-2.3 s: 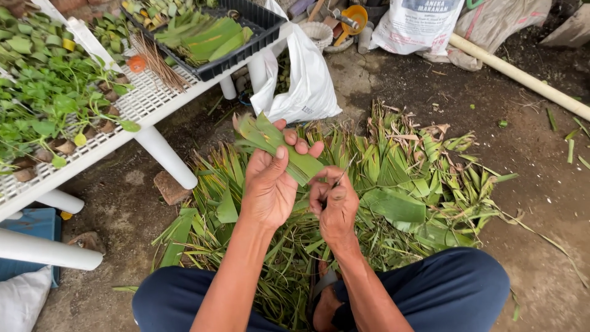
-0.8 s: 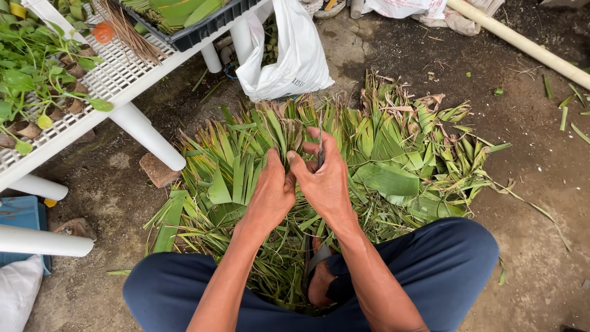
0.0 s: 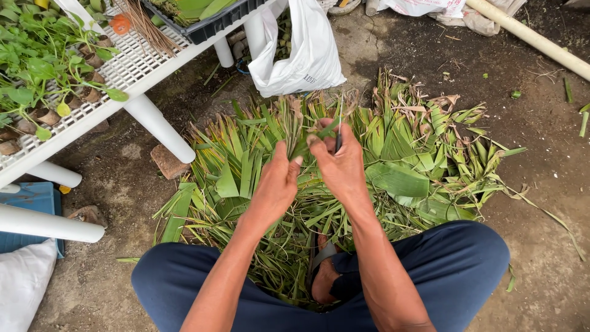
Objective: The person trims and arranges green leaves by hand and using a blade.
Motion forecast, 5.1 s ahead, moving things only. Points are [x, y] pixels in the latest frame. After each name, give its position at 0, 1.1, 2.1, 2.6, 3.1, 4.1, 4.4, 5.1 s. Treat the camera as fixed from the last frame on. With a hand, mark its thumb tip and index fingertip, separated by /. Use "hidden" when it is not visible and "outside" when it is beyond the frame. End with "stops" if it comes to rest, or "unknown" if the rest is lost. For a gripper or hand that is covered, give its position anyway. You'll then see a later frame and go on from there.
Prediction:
small black-handled knife: [339, 135] [308, 172] [318, 165] [321, 178] [306, 170] [372, 201] [433, 187] [350, 207]
bundle of green leaf strips: [295, 136] [282, 169] [301, 176] [305, 173] [296, 187] [351, 204] [339, 229] [335, 212]
left hand: [293, 174]/[293, 154] [284, 173]/[291, 165] [304, 150]/[302, 165] [305, 183]/[308, 170] [295, 154]/[310, 183] [352, 202]/[359, 208] [350, 249]/[336, 223] [337, 217]/[353, 210]
right hand: [313, 140]/[319, 123] [313, 169]/[297, 153] [325, 175]/[309, 155] [324, 179]/[313, 168] [317, 177]/[300, 169] [376, 209]/[373, 170] [434, 201]/[449, 163] [361, 216]/[341, 194]

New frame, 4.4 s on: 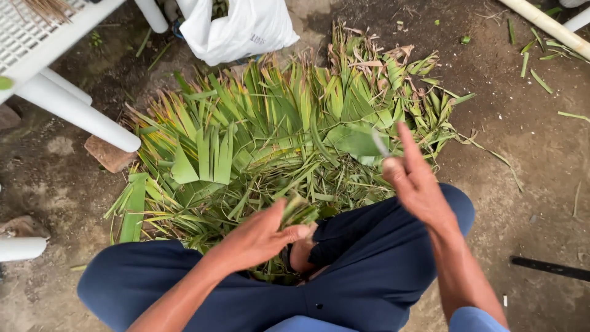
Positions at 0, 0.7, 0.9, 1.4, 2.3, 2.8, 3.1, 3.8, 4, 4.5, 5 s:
small black-handled knife: [386, 153] [305, 188] [302, 186] [336, 166] [298, 145] [282, 121] [256, 55] [252, 50] [263, 42] [296, 27] [265, 56]
bundle of green leaf strips: [297, 212] [290, 196] [289, 195] [257, 177] [258, 162] [239, 141] [210, 91] [186, 102] [183, 95] [163, 79] [185, 83]
left hand: [309, 232]/[294, 206] [292, 200]/[309, 190] [290, 199]/[307, 189] [253, 170]/[276, 158] [272, 174]/[268, 155] [255, 160]/[244, 133] [225, 107]/[216, 78] [195, 107]/[192, 81] [197, 98]/[198, 82] [202, 91]/[175, 64] [224, 100]/[201, 74]
right hand: [389, 168]/[399, 126] [317, 195]/[294, 175] [316, 193]/[295, 170] [317, 176]/[311, 164] [274, 161]/[275, 154] [256, 142]/[260, 135] [226, 87]/[233, 84] [223, 74]/[233, 73] [231, 70]/[242, 70] [256, 47]/[262, 49] [234, 82]/[240, 77]

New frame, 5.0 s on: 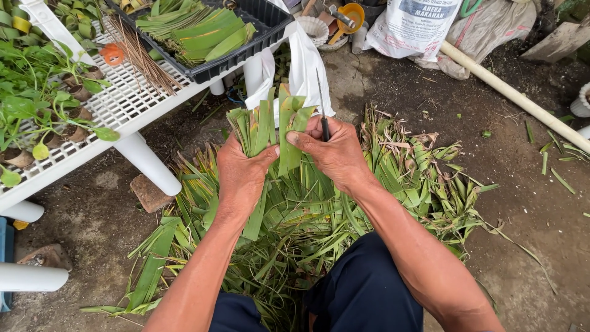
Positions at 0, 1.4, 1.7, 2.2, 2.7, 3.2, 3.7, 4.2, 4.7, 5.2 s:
small black-handled knife: [324, 121] [279, 27] [283, 133] [303, 138] [294, 146] [294, 143] [312, 132] [296, 140] [304, 135] [306, 135]
bundle of green leaf strips: [255, 131] [231, 183] [234, 166] [220, 174] [249, 180] [254, 181] [231, 169] [240, 167] [232, 168] [244, 176]
left hand: [283, 149]/[270, 127] [236, 181]/[247, 161] [249, 164]/[254, 151] [238, 164]/[235, 154] [261, 164]/[255, 155] [257, 165]/[259, 157] [248, 172]/[246, 153] [261, 167]/[247, 148] [251, 170]/[242, 156] [246, 194]/[245, 193]
right hand: [295, 136]/[300, 133] [246, 42]/[261, 27] [249, 138]/[246, 143] [273, 162]/[271, 157] [271, 175]/[269, 164] [267, 169]/[267, 162] [285, 157]/[286, 152] [266, 164]/[270, 156] [276, 160]/[282, 157] [277, 157]/[283, 154]

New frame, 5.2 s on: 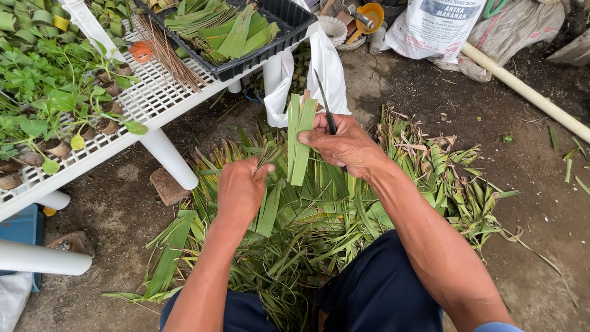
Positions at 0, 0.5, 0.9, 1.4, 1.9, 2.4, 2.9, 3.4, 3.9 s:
small black-handled knife: [330, 118] [324, 123] [313, 127] [322, 121] [318, 129] [328, 116] [319, 126] [322, 118] [322, 119]
left hand: [270, 175]/[269, 175] [272, 148]/[275, 145] [268, 136]/[283, 146] [282, 166]/[286, 144] [279, 161]/[281, 137] [277, 157]/[273, 135] [289, 154]/[278, 139] [272, 140]/[272, 140] [272, 157]/[274, 137]
right hand: [302, 139]/[307, 137] [296, 146]/[298, 144] [284, 146]/[287, 144] [296, 140]/[300, 139] [294, 149]/[297, 146] [295, 139]/[301, 134] [288, 148]/[292, 139] [293, 137]/[300, 132] [294, 138]/[299, 133]

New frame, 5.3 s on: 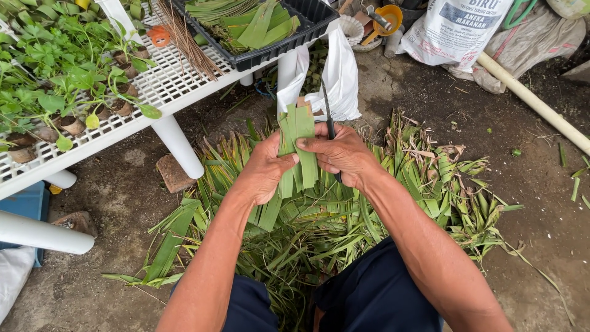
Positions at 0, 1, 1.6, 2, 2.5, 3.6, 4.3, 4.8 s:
small black-handled knife: [330, 124] [339, 117] [321, 124] [325, 125] [324, 167] [326, 157] [338, 148] [344, 137]
bundle of green leaf strips: [297, 148] [301, 139] [294, 143] [283, 131] [262, 114] [269, 126] [202, 12] [213, 13]
left hand: [301, 157]/[300, 126] [292, 142]/[294, 125] [286, 128]/[300, 127] [292, 143]/[297, 140] [279, 107]/[285, 114] [286, 130]/[287, 126] [227, 29]/[220, 22] [231, 27]/[216, 14]
right hand: [297, 145]/[300, 137] [310, 133]/[313, 130] [291, 142]/[294, 136] [291, 138]/[301, 129] [308, 151]/[293, 153] [281, 165]/[283, 156] [314, 148]/[295, 152] [344, 123]/[310, 129]

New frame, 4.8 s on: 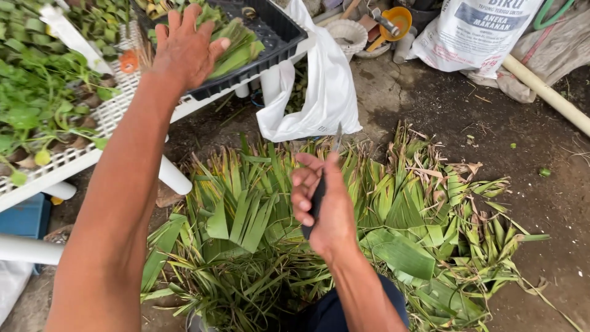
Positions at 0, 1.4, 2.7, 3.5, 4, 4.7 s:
small black-handled knife: [324, 180] [383, 232] [387, 257] stops
fan-shaped split leaf piece: [242, 220] [242, 220] [256, 216] [250, 217] [269, 216] [305, 219]
left hand: [224, 42]/[210, 27] [198, 206]/[194, 182] [153, 211]/[152, 190] [231, 238]/[257, 242] [295, 241]/[292, 229] [306, 254]/[297, 234]
right hand: [334, 154]/[296, 158] [381, 235]/[383, 231] [277, 235]/[288, 235] [275, 211]/[276, 207] [316, 238]/[311, 229] [330, 241]/[329, 235]

